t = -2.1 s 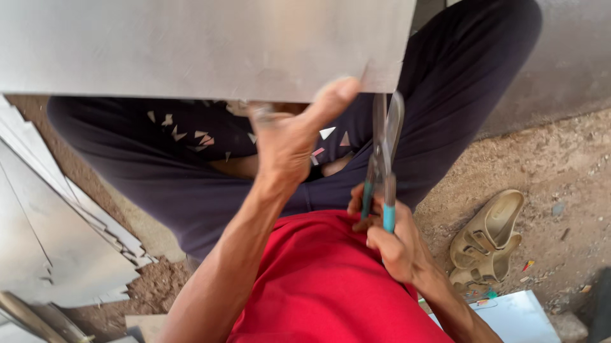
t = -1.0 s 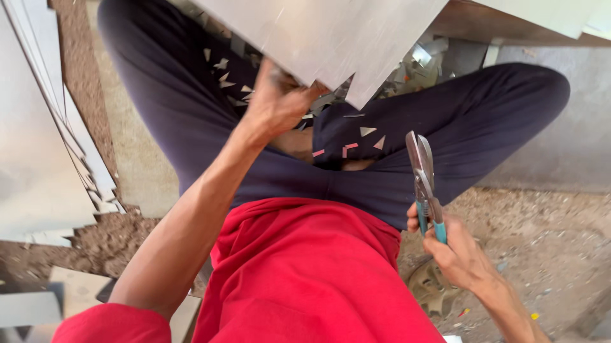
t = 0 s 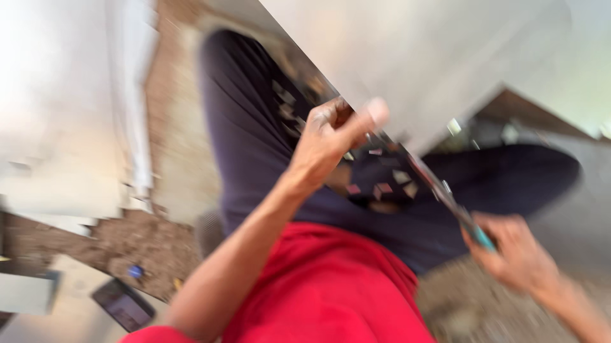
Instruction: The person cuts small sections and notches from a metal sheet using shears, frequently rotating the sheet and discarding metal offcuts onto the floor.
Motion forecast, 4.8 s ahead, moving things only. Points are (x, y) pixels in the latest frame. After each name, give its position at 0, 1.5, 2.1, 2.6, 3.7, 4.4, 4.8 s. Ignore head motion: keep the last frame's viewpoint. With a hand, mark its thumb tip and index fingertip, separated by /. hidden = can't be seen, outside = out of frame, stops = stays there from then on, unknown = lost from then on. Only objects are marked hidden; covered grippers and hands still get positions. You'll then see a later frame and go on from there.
teal-handled metal shears: (441, 192) (379, 184) (419, 206) (416, 205) (435, 220) (433, 208) (421, 221)
silver metal sheet: (411, 57) (420, 85) (358, 95) (359, 115) (351, 94) (395, 123) (394, 112)
left hand: (377, 101)/(375, 110) (341, 135)/(340, 129) (385, 129)/(388, 149) (417, 153)/(417, 146) (382, 142)/(383, 140) (449, 170)/(446, 164) (421, 144)/(423, 141)
right hand: (467, 244)/(471, 238) (380, 242)/(373, 234) (403, 269)/(389, 239) (386, 262)/(383, 214) (403, 266)/(392, 258) (395, 255)/(386, 239) (402, 275)/(390, 251)

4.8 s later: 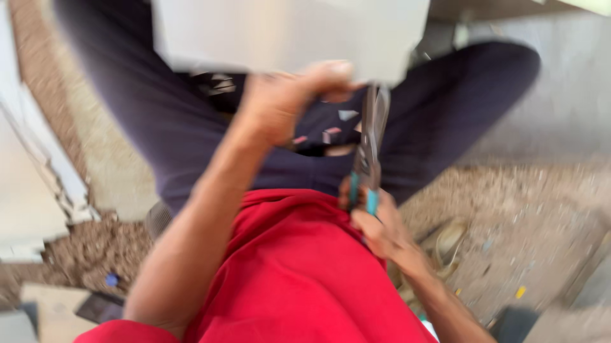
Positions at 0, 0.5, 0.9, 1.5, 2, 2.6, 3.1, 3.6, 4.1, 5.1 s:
teal-handled metal shears: (368, 152) (308, 111) (303, 113) (390, 159) (320, 142) (366, 140) (240, 124) (326, 121) (330, 127) (323, 132)
silver metal sheet: (291, 34) outside outside (312, 11) (393, 18) outside outside (9, 183) stops
left hand: (331, 66)/(339, 62) (224, 92)/(190, 45) (230, 96)/(202, 50) (217, 52)/(216, 46) (267, 94)/(256, 84) outside outside outside (238, 60)/(242, 52) (249, 77)/(255, 65)
right hand: (358, 212)/(345, 191) (347, 165)/(321, 145) (340, 162)/(332, 155) (404, 214)/(389, 193) (343, 205)/(326, 184) (375, 190)/(370, 189) (275, 180)/(271, 182) (330, 173)/(325, 171) (340, 192)/(323, 174) (328, 190)/(321, 182)

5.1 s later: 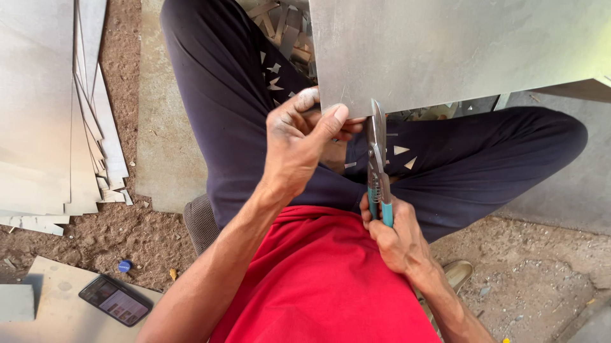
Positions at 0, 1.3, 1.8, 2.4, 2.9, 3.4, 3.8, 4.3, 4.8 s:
teal-handled metal shears: (378, 167) (412, 189) (423, 178) (428, 193) (402, 153) (413, 161) (408, 165) (414, 183) (416, 205)
silver metal sheet: (449, 50) (349, 96) (347, 94) (402, 53) (406, 51) (417, 56) (425, 77) (425, 63) (404, 50)
left hand: (340, 111)/(343, 99) (416, 139)/(413, 134) (414, 144)/(412, 140) (387, 125)/(377, 113) (343, 125)/(319, 84) (363, 123)/(346, 80) (387, 128)/(370, 89) (393, 120)/(390, 83) (374, 111)/(373, 86)
right hand: (376, 223)/(367, 213) (388, 250)/(376, 215) (390, 228)/(381, 217) (423, 231)/(416, 226) (430, 213)/(398, 181) (428, 232)/(402, 197) (409, 237)/(390, 204) (417, 242)/(402, 231) (410, 260)/(397, 255)

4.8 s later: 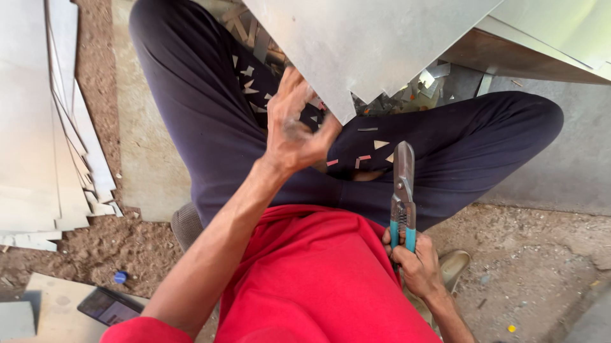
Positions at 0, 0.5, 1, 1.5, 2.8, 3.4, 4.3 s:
teal-handled metal shears: (402, 195) (404, 191) (438, 200) (409, 177) (418, 189) (420, 219) (357, 177)
silver metal sheet: (368, 43) (373, 31) (408, 70) (398, 79) (387, 92) (395, 78) (398, 88)
left hand: (344, 105)/(341, 80) (341, 111)/(354, 83) (412, 119)/(416, 123) (415, 131)/(414, 128) (318, 123)/(313, 112) (315, 133)/(316, 120) (308, 129)/(275, 120)
right hand: (399, 249)/(386, 245) (395, 245)/(384, 239) (407, 243)/(397, 213) (392, 230)/(379, 211) (397, 247)/(382, 230) (422, 269)/(416, 257) (377, 232)/(358, 206)

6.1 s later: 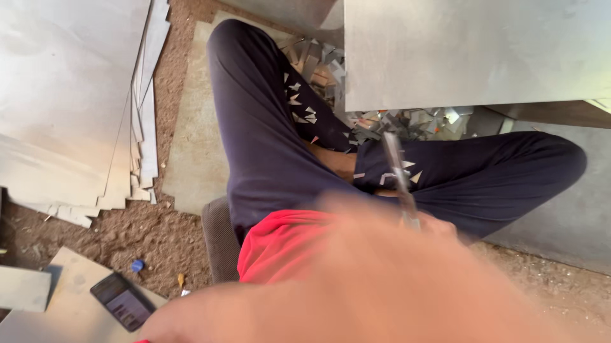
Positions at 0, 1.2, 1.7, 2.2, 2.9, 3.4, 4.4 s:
teal-handled metal shears: (401, 181) (394, 142) (440, 209) (417, 192) (418, 181) (452, 211) (424, 227)
silver metal sheet: (473, 52) (443, 47) (434, 48) (468, 95) (467, 110) (419, 105) (392, 101)
right hand: (404, 238)/(403, 235) (424, 171)/(423, 169) (450, 250)/(446, 248) (422, 252)/(405, 231) (430, 228)/(422, 221) (438, 262)/(425, 241) (427, 276)/(409, 247)

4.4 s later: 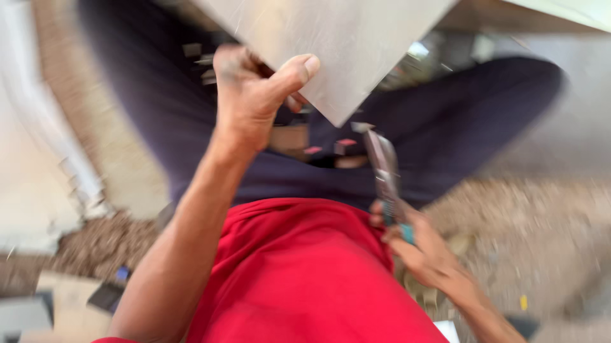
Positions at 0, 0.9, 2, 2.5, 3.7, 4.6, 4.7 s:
teal-handled metal shears: (386, 186) (364, 146) (411, 164) (392, 168) (296, 128) (337, 136) (329, 135)
silver metal sheet: (329, 43) (319, 39) (392, 37) (384, 19) outside outside outside
left hand: (332, 62)/(321, 70) (307, 116)/(300, 93) (434, 117)/(434, 108) (412, 95)/(410, 97) outside (186, 40)/(185, 27) (206, 71)/(203, 56)
right hand: (391, 239)/(373, 208) (387, 194)/(383, 187) (376, 212)/(371, 178) (397, 215)/(398, 209) (310, 195)/(296, 186) (356, 178)/(349, 171) (358, 179)/(347, 164)

